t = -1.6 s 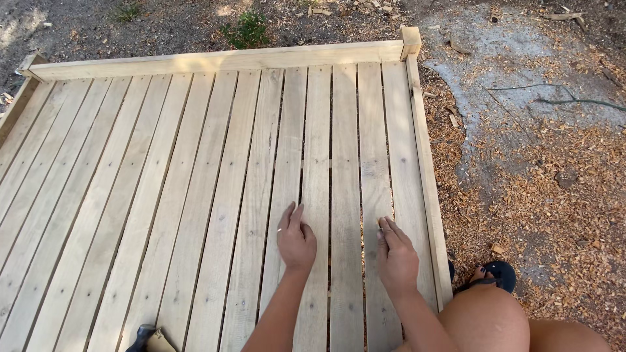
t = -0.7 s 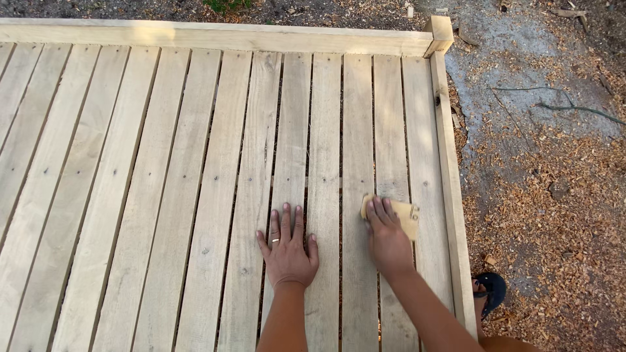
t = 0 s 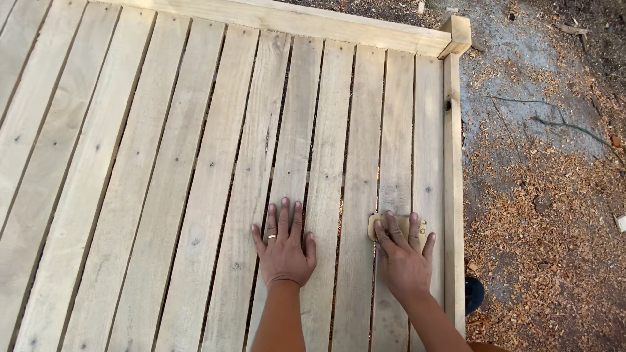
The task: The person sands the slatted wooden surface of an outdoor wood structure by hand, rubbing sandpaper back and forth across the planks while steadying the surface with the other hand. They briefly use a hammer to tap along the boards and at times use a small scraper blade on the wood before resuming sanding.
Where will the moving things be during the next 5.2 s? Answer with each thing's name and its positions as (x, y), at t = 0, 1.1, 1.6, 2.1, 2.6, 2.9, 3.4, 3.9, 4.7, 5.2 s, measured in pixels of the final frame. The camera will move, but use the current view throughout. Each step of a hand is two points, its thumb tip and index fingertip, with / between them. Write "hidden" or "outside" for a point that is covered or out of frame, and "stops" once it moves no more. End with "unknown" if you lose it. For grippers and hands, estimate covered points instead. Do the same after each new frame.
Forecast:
folded tan sandpaper sheet: (396, 229) (398, 237) (409, 161) (414, 169) (414, 169) (414, 169) (397, 154) (391, 209) (364, 228) (371, 78)
left hand: (307, 233)/(296, 201) (305, 233)/(294, 201) (307, 235)/(296, 202) (307, 234)/(296, 201) (307, 233)/(297, 200) (305, 232)/(294, 200) (302, 233)/(292, 201) (301, 238)/(289, 206) (292, 165)/(283, 139) (302, 133)/(288, 104)
right hand: (380, 235)/(375, 211) (375, 248)/(376, 224) (389, 195)/(395, 166) (384, 227)/(381, 215) (381, 238)/(383, 232) (482, 231)/(507, 228) (395, 163)/(397, 146) (382, 222)/(371, 204) (346, 238)/(347, 216) (351, 82)/(354, 64)

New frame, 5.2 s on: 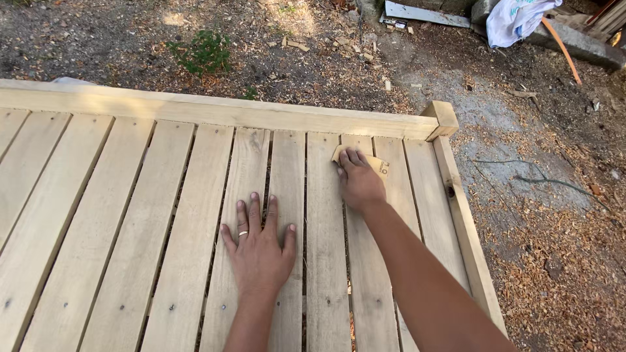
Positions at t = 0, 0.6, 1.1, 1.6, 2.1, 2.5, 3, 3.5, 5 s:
folded tan sandpaper sheet: (360, 159) (349, 273) (375, 251) (376, 206) (364, 167) (363, 339) (341, 241) (328, 170) (347, 307)
left hand: (290, 229)/(271, 197) (292, 234)/(278, 203) (291, 235)/(280, 205) (290, 235)/(281, 206) (288, 236)/(279, 207) (276, 231)/(271, 204) (271, 226)/(275, 205) (277, 224)/(279, 207) (281, 220)/(283, 204)
right hand: (338, 166)/(339, 146) (357, 284)/(356, 257) (352, 266)/(345, 237) (354, 220)/(350, 200) (372, 172)/(369, 157) (340, 348)/(329, 324) (322, 255)/(314, 236) (334, 175)/(329, 162) (325, 330)/(320, 299)

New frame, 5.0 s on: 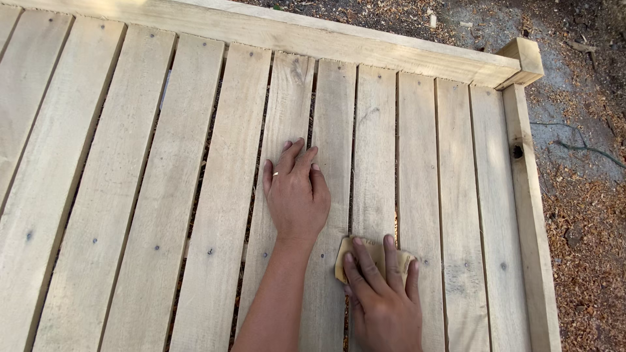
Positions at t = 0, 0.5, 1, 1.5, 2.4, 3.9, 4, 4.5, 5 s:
folded tan sandpaper sheet: (375, 262) (380, 186) (380, 242) (402, 182) (365, 163) (357, 165) (356, 143) (357, 166) (358, 156)
right hand: (349, 281)/(346, 252) (360, 217)/(383, 166) (358, 231)/(406, 198) (374, 194)/(387, 191) (356, 188)/(367, 196) (354, 181)/(360, 183) (354, 181)/(361, 183) (354, 181)/(361, 183) (359, 186)/(365, 194)

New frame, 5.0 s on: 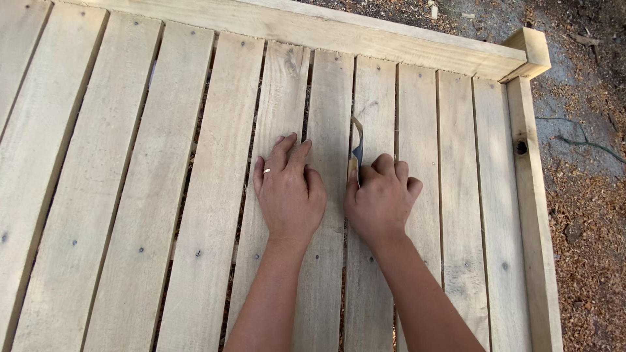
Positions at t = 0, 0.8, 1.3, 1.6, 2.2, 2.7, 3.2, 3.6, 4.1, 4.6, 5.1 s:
folded tan sandpaper sheet: (356, 153) (342, 184) (360, 162) (452, 169) stops
left hand: (305, 172)/(306, 145) (305, 172)/(305, 147) (316, 180)/(325, 147) (314, 173)/(317, 144) stops
right hand: (357, 184)/(362, 191) (349, 222)/(357, 223) (356, 193)/(363, 200) (421, 181)/(462, 179) (362, 184)/(357, 167) (358, 173)/(362, 173) (356, 171)/(355, 170) (362, 170)/(361, 169) (356, 174)/(352, 169) (367, 181)/(356, 173) (355, 173)/(356, 172)

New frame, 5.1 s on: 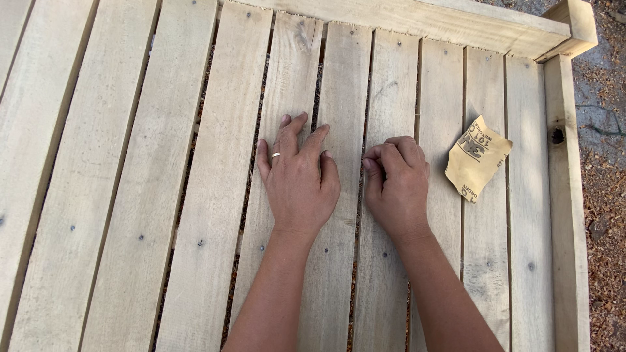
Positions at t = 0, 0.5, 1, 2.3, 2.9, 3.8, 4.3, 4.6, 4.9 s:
folded tan sandpaper sheet: (477, 158) (477, 158) (434, 112) (370, 224) (404, 71) (385, 212) (427, 186) (430, 82) (430, 202)
right hand: (367, 160)/(369, 160) (379, 196)/(409, 175) (402, 139)/(407, 112) (346, 257)/(349, 222) (378, 107)/(381, 81) (369, 244)/(365, 212) (398, 221)/(400, 188) (407, 107)/(405, 83) (406, 241)/(406, 202)

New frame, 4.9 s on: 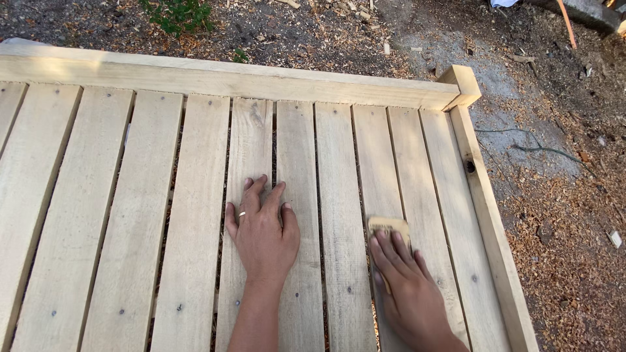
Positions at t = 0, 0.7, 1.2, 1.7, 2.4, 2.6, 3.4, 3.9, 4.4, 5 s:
folded tan sandpaper sheet: (388, 235) (404, 259) (389, 163) (407, 188) (415, 195) (412, 141) (410, 125) (428, 309) (404, 192) (388, 125)
left hand: (284, 208)/(281, 187) (286, 210)/(283, 186) (293, 208)/(270, 176) (271, 210)/(249, 180) (304, 264)/(285, 232) (305, 262)/(285, 231) (305, 268)/(287, 237) (309, 265)/(289, 233) (312, 264)/(293, 233) (314, 269)/(293, 235)
right hand: (378, 272)/(372, 235) (392, 300)/(388, 264) (371, 187)/(371, 161) (391, 205)/(390, 182) (397, 211)/(396, 188) (394, 151)/(391, 130) (390, 134)/(395, 108) (409, 341)/(408, 303) (386, 215)/(385, 188) (369, 140)/(369, 112)

